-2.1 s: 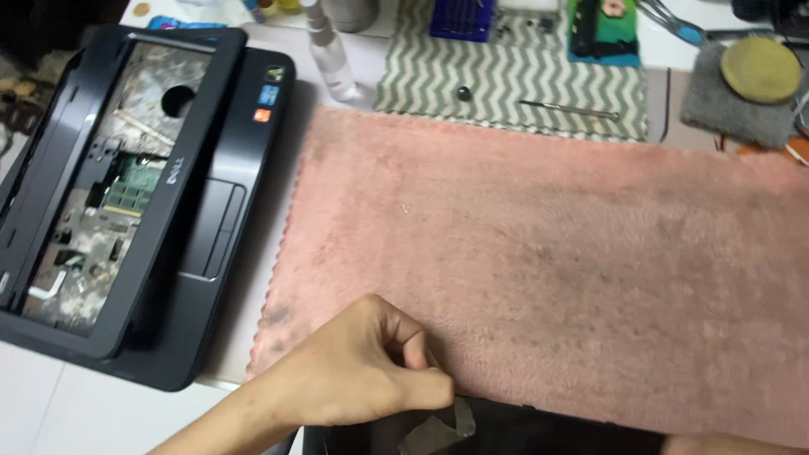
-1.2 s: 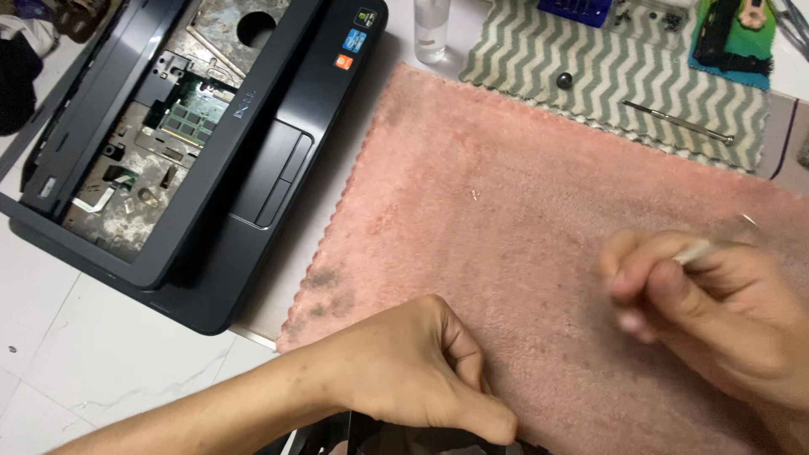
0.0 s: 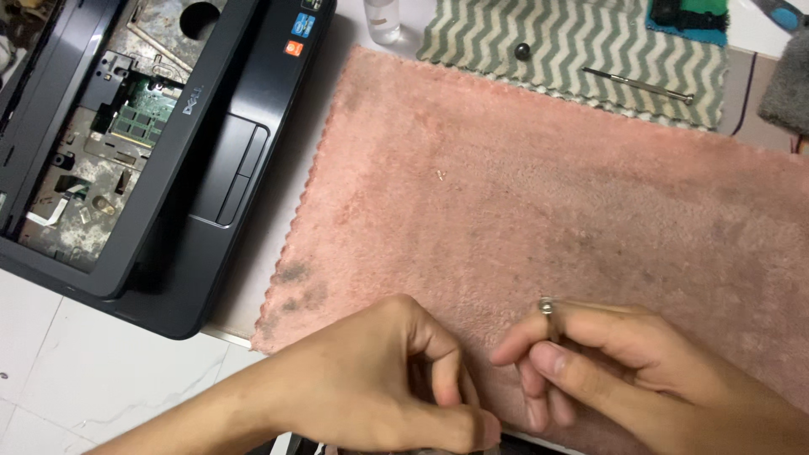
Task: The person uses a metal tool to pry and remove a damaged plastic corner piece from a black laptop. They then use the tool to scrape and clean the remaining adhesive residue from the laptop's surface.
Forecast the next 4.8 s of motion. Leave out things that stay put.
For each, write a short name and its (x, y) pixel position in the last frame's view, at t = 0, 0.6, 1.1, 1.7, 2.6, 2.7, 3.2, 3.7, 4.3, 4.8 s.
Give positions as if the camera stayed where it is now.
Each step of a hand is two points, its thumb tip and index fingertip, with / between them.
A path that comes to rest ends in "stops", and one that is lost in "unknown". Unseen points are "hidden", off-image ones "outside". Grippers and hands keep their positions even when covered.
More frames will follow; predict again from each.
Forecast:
black laptop lid: (518, 447) outside outside outside outside outside outside outside outside outside
silver precision screwdriver: (551, 331) outside outside (743, 425) (499, 398) (499, 397) (497, 397) (466, 366) (466, 375) (468, 394)
left hand: (494, 436)/(434, 440) outside outside outside outside outside outside outside/(467, 452) outside outside/(459, 452)
right hand: (535, 359)/(491, 385) outside outside outside/(794, 431) (479, 441)/(479, 422) (477, 441)/(478, 422) (482, 441)/(463, 420) (461, 400)/(430, 378) (466, 415)/(423, 395) (463, 438)/(416, 406)

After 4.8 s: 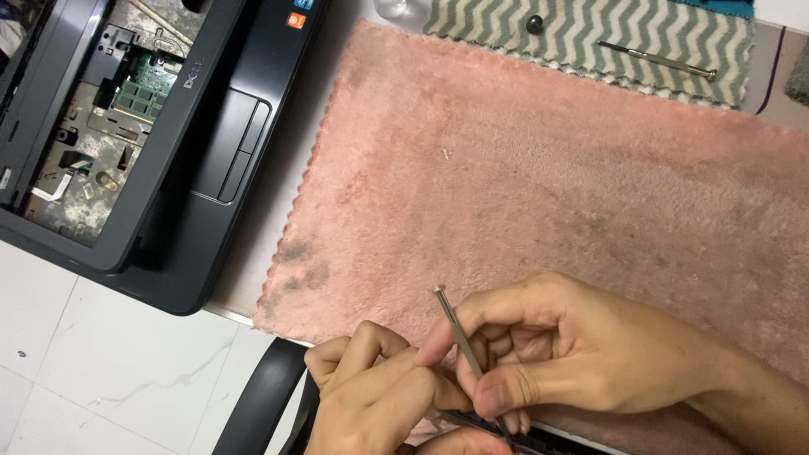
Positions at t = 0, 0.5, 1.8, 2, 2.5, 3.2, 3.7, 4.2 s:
black laptop lid: (533, 445) (532, 444) (540, 454) outside outside (543, 452) outside outside
silver precision screwdriver: (474, 364) (467, 351) (467, 361) (462, 360) (462, 364) (483, 350) (467, 359) (469, 365)
left hand: (500, 451)/(464, 424) (501, 450)/(477, 419) outside/(487, 417) outside/(490, 415) outside/(480, 409) outside/(471, 411) outside/(474, 409) outside/(478, 408)
right hand: (469, 406)/(420, 376) (458, 388)/(403, 353) (462, 404)/(406, 362) (458, 405)/(400, 362) (458, 404)/(413, 388) (478, 395)/(422, 353) (461, 398)/(416, 363) (460, 408)/(446, 407)

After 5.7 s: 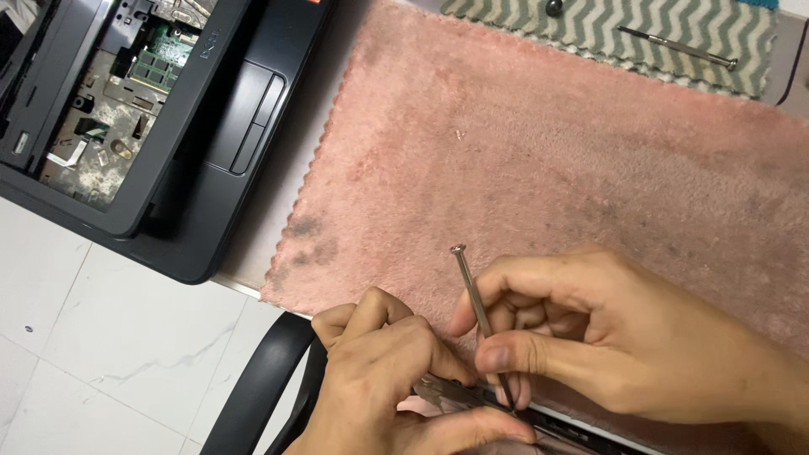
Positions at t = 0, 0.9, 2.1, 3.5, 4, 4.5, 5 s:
black laptop lid: (550, 434) (558, 441) (560, 443) (600, 435) outside outside outside
silver precision screwdriver: (485, 329) (488, 347) (484, 345) (558, 300) (569, 338) (572, 333) (558, 337)
left hand: (519, 445)/(475, 385) (529, 452)/(468, 390) outside/(462, 398) (514, 416)/(525, 385) (511, 453)/(518, 423) outside/(524, 428) outside/(550, 437)
right hand: (474, 367)/(452, 359) (477, 382)/(474, 394) (475, 385)/(473, 396) (535, 349)/(532, 334) (540, 393)/(534, 372) (543, 384)/(541, 370) (535, 379)/(526, 371)

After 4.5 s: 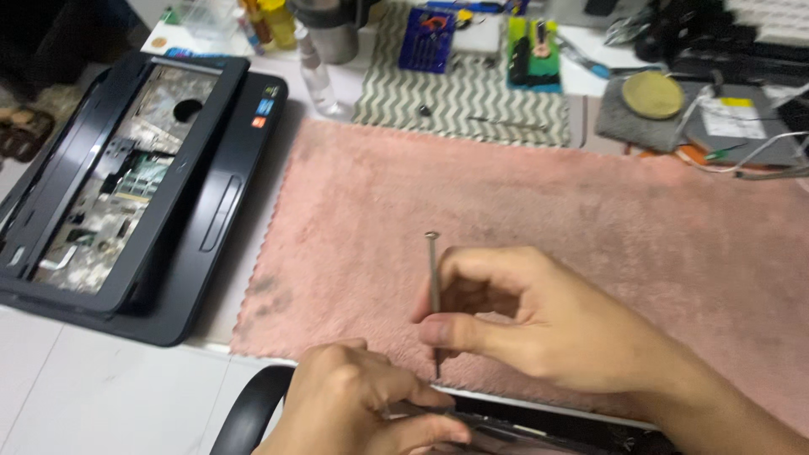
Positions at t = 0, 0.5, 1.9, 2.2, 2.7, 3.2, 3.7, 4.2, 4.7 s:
black laptop lid: (506, 432) (493, 413) (489, 409) (498, 420) (499, 424) (511, 419) (505, 425) (511, 442) (509, 426)
silver precision screwdriver: (436, 306) (439, 317) (474, 302) (473, 301) (477, 292) (507, 260) (521, 242) (522, 243) (574, 218)
left hand: (461, 444)/(448, 408) (455, 452)/(455, 397) (467, 422)/(452, 386) (477, 425)/(431, 408) (493, 438)/(434, 395) (490, 430)/(479, 406) (488, 427)/(460, 426) outside/(450, 417) outside/(484, 395)
right hand: (422, 340)/(425, 336) (427, 346)/(427, 348) (463, 336)/(456, 331) (464, 336)/(457, 330) (466, 324)/(459, 318) (495, 287)/(489, 278) (509, 272)/(502, 263) (509, 275)/(502, 264) (561, 243)/(551, 231)

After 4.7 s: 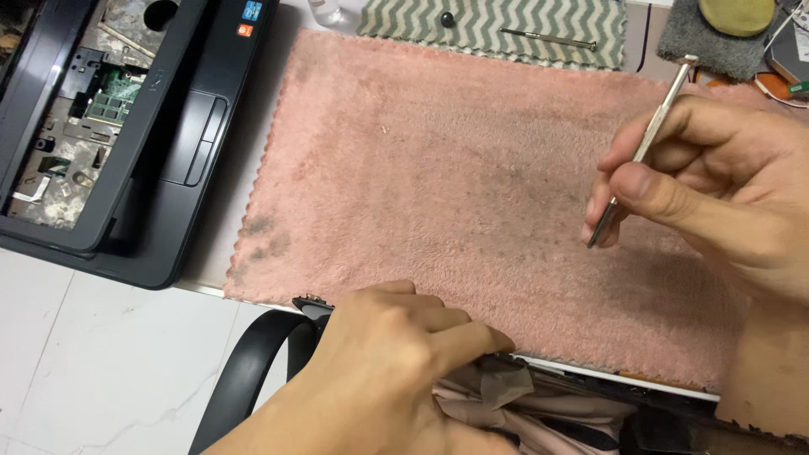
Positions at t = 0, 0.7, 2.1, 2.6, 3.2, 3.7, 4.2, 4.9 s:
black laptop lid: (537, 398) (542, 402) (551, 411) (552, 396) (549, 391) (533, 371) (519, 367) (521, 364)
silver precision screwdriver: (640, 153) (617, 156) (613, 156) (647, 155) (573, 300) (536, 290) (523, 294) hidden
left hand: (525, 451)/(507, 360) (550, 415)/(536, 388) (572, 432)/(558, 401) (534, 439)/(566, 376) (563, 421)/(578, 407) (571, 414)/(473, 370) (570, 393)/(473, 369) (570, 380)/(484, 353)
right hand: (618, 185)/(605, 170) (593, 190)/(584, 181) (590, 189)/(579, 175) (622, 183)/(613, 171) (568, 343)/(553, 332) (529, 319)/(515, 322) (518, 316)/(524, 337) unknown

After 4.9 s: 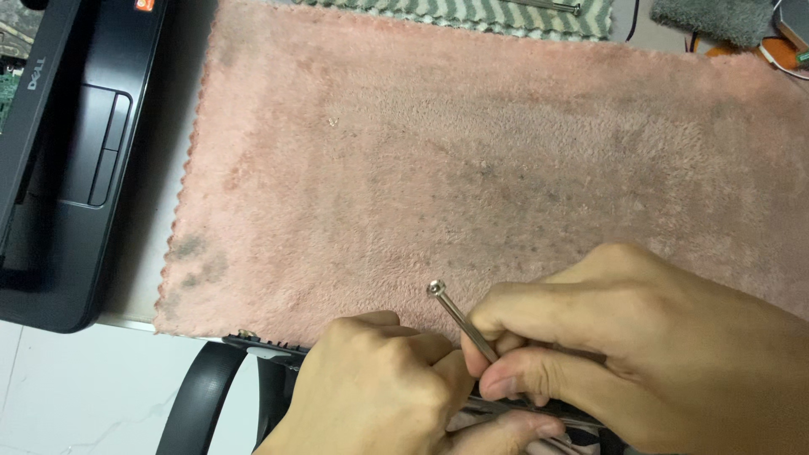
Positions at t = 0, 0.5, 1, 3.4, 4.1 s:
black laptop lid: (493, 411) (497, 395) (538, 424) (498, 399) (485, 386)
silver precision screwdriver: hidden hidden (678, 267) (551, 430) (475, 412)
left hand: (548, 436)/(452, 394) (543, 424)/(452, 388) (557, 437)/(563, 417) (501, 403)/(504, 377) (407, 252)/(318, 275)

